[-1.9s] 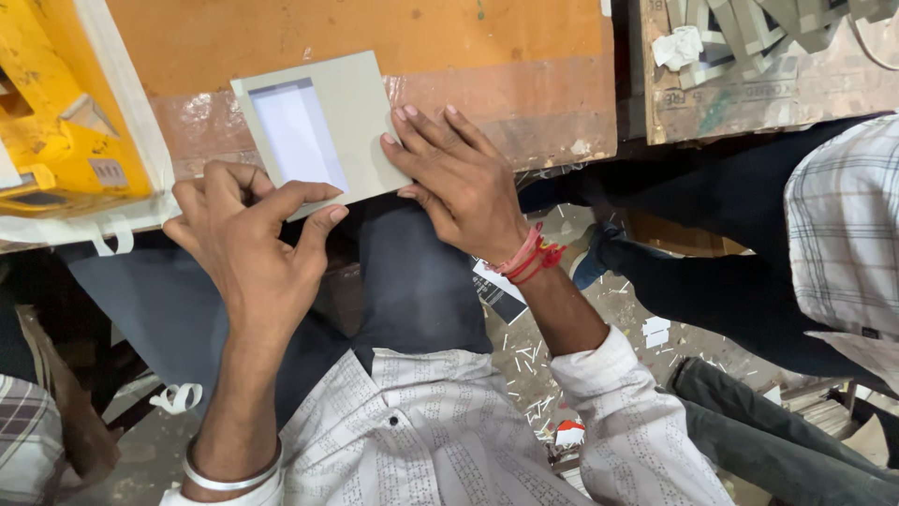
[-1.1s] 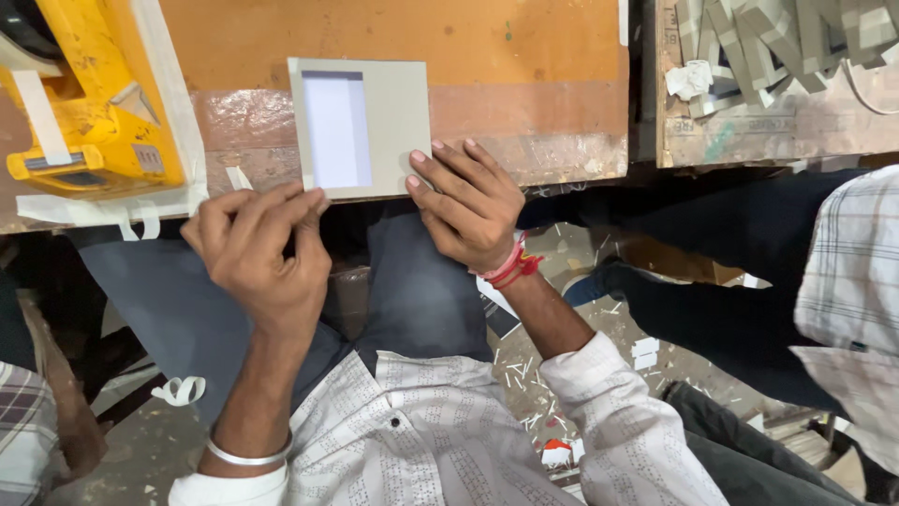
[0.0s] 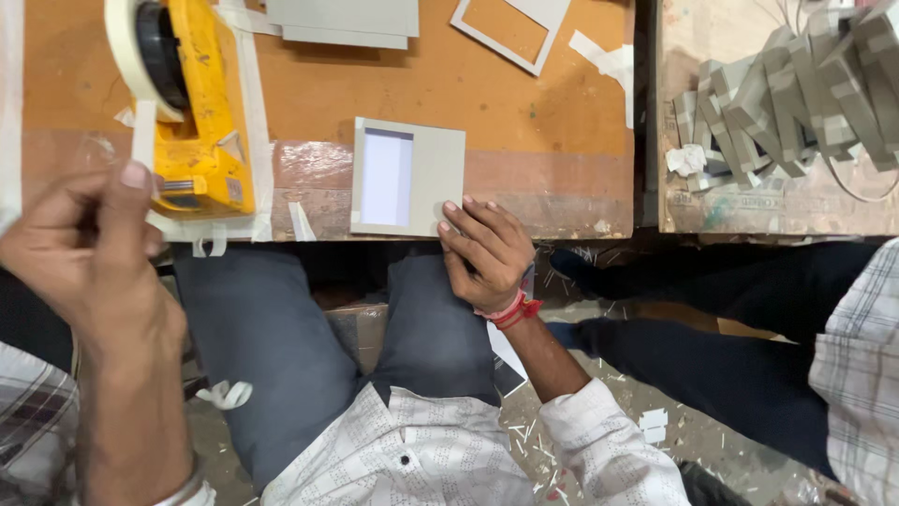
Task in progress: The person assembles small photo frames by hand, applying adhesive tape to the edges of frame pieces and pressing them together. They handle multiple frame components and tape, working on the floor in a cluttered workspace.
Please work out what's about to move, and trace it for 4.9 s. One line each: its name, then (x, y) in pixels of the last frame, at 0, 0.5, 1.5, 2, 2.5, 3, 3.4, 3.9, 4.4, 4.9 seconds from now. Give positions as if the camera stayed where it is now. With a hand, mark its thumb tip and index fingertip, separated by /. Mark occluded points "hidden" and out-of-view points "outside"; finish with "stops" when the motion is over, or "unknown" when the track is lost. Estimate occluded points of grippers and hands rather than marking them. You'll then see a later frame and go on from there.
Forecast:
grey cardboard frame box with window: (407, 177) (412, 172) (389, 191) (384, 196) (376, 196) (385, 194) (398, 222) (385, 243) (387, 230) (432, 178)
small piece of masking tape: (143, 152) (35, 79) (350, 231) (348, 246) (352, 260) (348, 248) (397, 321) (408, 341) (369, 312) (383, 310)
small piece of masking tape: hidden (184, 154) (411, 262) (410, 268) (396, 257) (390, 252) (411, 265) (392, 273) (393, 220) (393, 168)
left hand: (142, 173)/(145, 186) (150, 171)/(27, 123) (405, 252)/(353, 229) (404, 256)/(352, 245) (392, 258)/(350, 255) (384, 259)/(351, 248) (407, 278)/(404, 288) (399, 308)/(399, 321) (366, 279)/(363, 291) (402, 327)/(366, 321)
right hand: (448, 233)/(443, 226) (450, 225)/(448, 219) (434, 252)/(429, 242) (426, 258)/(425, 247) (429, 257)/(424, 247) (441, 256)/(427, 250) (440, 281)/(429, 271) (419, 306)/(426, 293) (464, 282)/(481, 240) (484, 170)/(493, 119)

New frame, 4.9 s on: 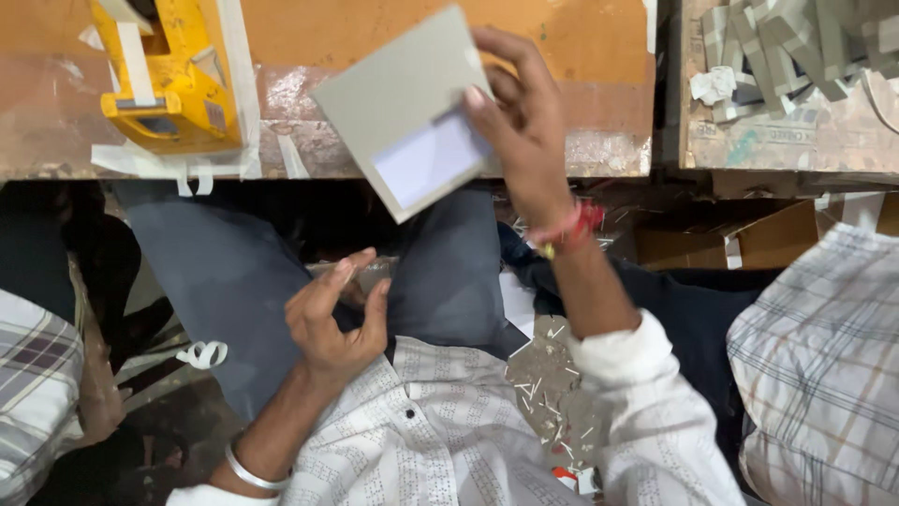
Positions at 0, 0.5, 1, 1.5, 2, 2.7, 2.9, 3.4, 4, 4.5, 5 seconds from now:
grey cardboard frame box with window: (410, 112) (366, 107) (373, 121) (380, 122) (391, 118) (401, 114) (403, 115) (399, 118) (397, 120) (392, 164) (468, 103)
small piece of masking tape: (365, 257) (380, 259) (274, 164) (275, 162) (271, 161) (365, 203) (376, 199) (373, 197) (369, 185) (407, 171) (448, 156)
small piece of masking tape: (366, 100) (364, 44) (357, 66) (363, 70) (374, 70) (376, 71) (378, 73) (374, 73) (373, 67) (368, 99) (416, 52)
left hand: (387, 276)/(344, 265) (373, 262)/(366, 256) (331, 194)/(277, 165) (340, 191)/(271, 156) (340, 190)/(267, 156) (369, 208)/(372, 209) (379, 204)/(383, 209) (376, 193)/(353, 225) (379, 205)/(345, 212) (365, 205)/(371, 214) (366, 242)/(361, 237)
right hand: (465, 100)/(473, 44) (384, 184)/(378, 168) (392, 197)/(398, 179) (400, 199)/(406, 184) (400, 196)/(409, 191) (403, 197)/(414, 192) (402, 195)/(414, 192) (402, 201)/(411, 192) (410, 187)/(404, 182) (415, 227)/(410, 217) (485, 156)/(482, 130)

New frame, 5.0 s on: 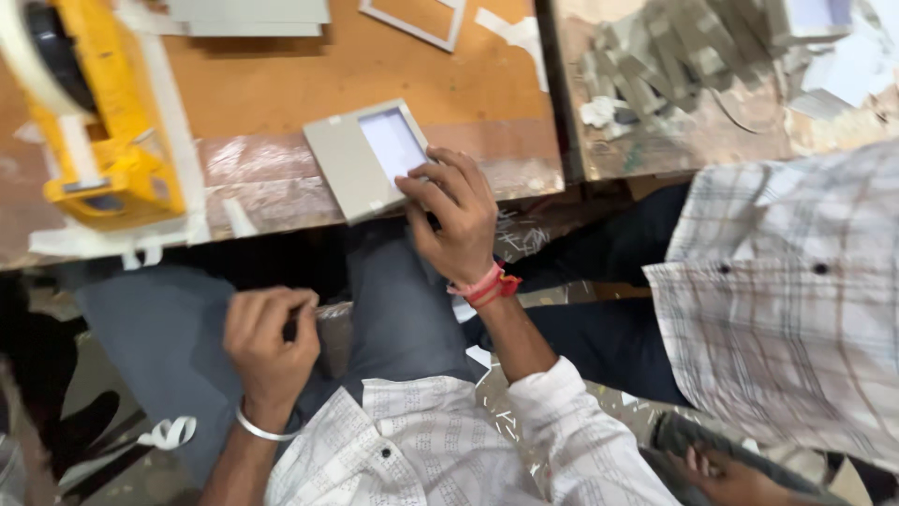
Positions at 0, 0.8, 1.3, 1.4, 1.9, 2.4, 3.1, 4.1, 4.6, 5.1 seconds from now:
grey cardboard frame box with window: (369, 160) (837, 8) outside outside outside hidden hidden hidden hidden hidden
grey cardboard frame box with window: hidden outside outside outside outside (381, 234) (329, 314) (369, 359) (355, 344) (335, 322)
left hand: (312, 295)/(306, 291) (346, 297)/(342, 294) (359, 306)/(355, 301) (362, 300)/(358, 296) (354, 293)/(350, 289) (335, 291)/(288, 251) (298, 302)/(265, 272) (326, 323)/(321, 295) (345, 327)/(291, 288) (297, 318)/(288, 295)
right hand: (412, 202)/(403, 180) (788, 25)/outside (428, 116)/(408, 65) (314, 147)/(239, 48) outside (480, 227)/(479, 227) (365, 308)/(343, 225) (378, 323)/(376, 286) (361, 290)/(354, 237) (370, 284)/(389, 279)

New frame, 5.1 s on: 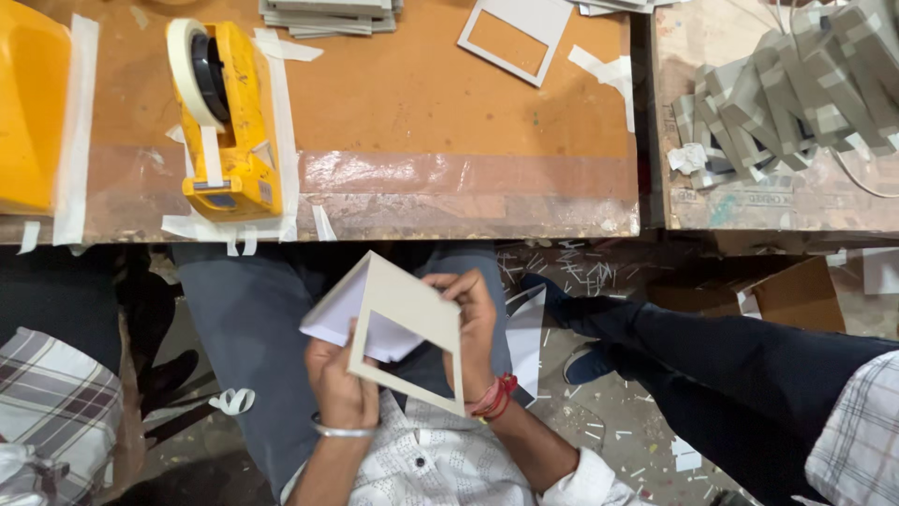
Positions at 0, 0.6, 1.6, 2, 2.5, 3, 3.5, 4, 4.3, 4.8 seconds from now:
grey cardboard frame box with window: (391, 330) (447, 254) (430, 144) (425, 142) (423, 147) (426, 135) (426, 136) (423, 142) stops
small piece of masking tape: hidden hidden hidden hidden hidden (235, 185) (115, 121) (254, 210) (339, 194) (334, 195)
small piece of masking tape: hidden hidden hidden hidden hidden hidden (211, 157) (334, 239) (406, 222) (403, 217)
left hand: (357, 320)/(352, 297) (379, 309)/(344, 262) (393, 228)/(404, 230) (402, 225)/(408, 226) (185, 210)/(148, 192) (239, 199)/(239, 208) (221, 165)/(125, 128) (328, 243)/(257, 214) (401, 222)/(342, 192) (396, 223)/(338, 198)
right hand: (428, 300)/(446, 298) (482, 258)/(496, 224) (407, 227)/(426, 166) (405, 224)/(408, 185) (404, 230)/(407, 193) (405, 225)/(415, 188) (405, 224)/(417, 192) (401, 223)/(409, 188) (401, 222)/(405, 183) (397, 225)/(402, 189)

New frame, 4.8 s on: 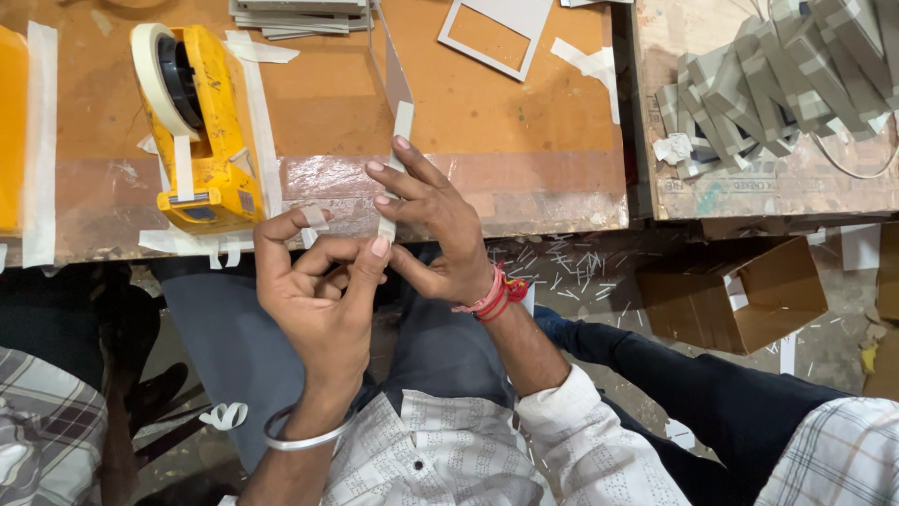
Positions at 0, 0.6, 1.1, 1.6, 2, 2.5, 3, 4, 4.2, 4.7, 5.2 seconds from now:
grey cardboard frame box with window: (396, 155) (401, 159) (394, 155) (381, 166) (422, 195) (442, 183) (398, 179) (425, 183) (421, 187) (417, 188) (412, 186)
small piece of masking tape: (313, 216) (336, 208) (298, 195) (294, 210) (291, 221) (350, 249) (323, 242) (362, 240) (357, 245) (325, 236) (386, 268)
left hand: (377, 241)/(318, 218) (388, 236)/(336, 216) (384, 257)/(306, 193) (378, 222)/(323, 203) (337, 236)/(302, 225) (382, 267)/(341, 246) (378, 259)/(318, 229) (387, 257)/(345, 214) (390, 257)/(344, 211) (391, 256)/(317, 217) (380, 276)/(382, 275)
right hand: (380, 241)/(382, 206) (385, 239)/(384, 207) (381, 244)/(380, 207) (381, 241)/(397, 171) (418, 289)/(483, 214) (393, 252)/(401, 224) (390, 267)/(385, 232) (408, 261)/(401, 244) (403, 264)/(401, 245) (399, 265)/(400, 250) (395, 264)/(398, 245)

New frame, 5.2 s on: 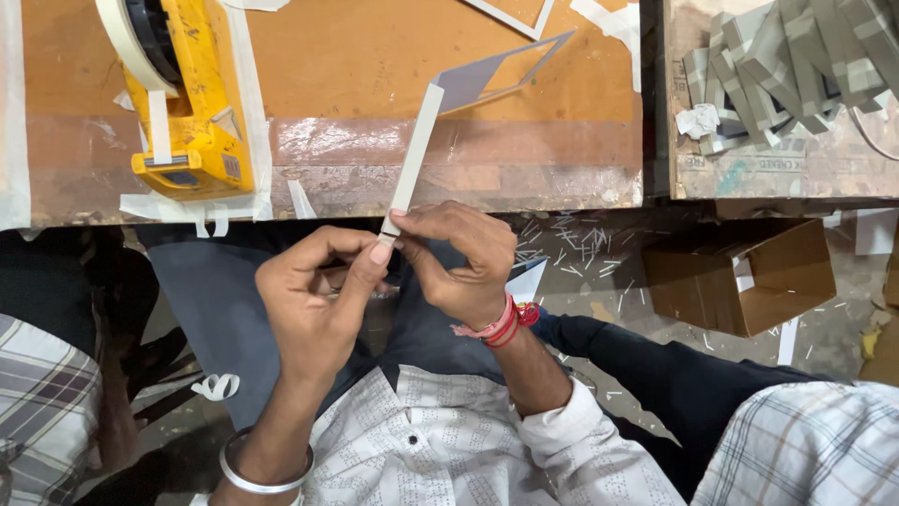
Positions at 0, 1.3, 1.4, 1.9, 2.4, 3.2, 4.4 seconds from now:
grey cardboard frame box with window: (419, 148) (409, 149) (413, 148) (425, 151) (418, 144) (403, 158) (437, 239)
left hand: (380, 248)/(382, 246) (383, 234)/(386, 249) (386, 234)/(386, 250) (390, 226)/(362, 247) (398, 227)/(373, 212) (318, 214)/(301, 198) (382, 280)/(354, 261)
right hand: (397, 235)/(401, 215) (396, 233)/(395, 215) (397, 236)/(397, 211) (392, 242)/(405, 222) (400, 232)/(418, 186) (445, 251)/(462, 233) (466, 207)/(476, 191)

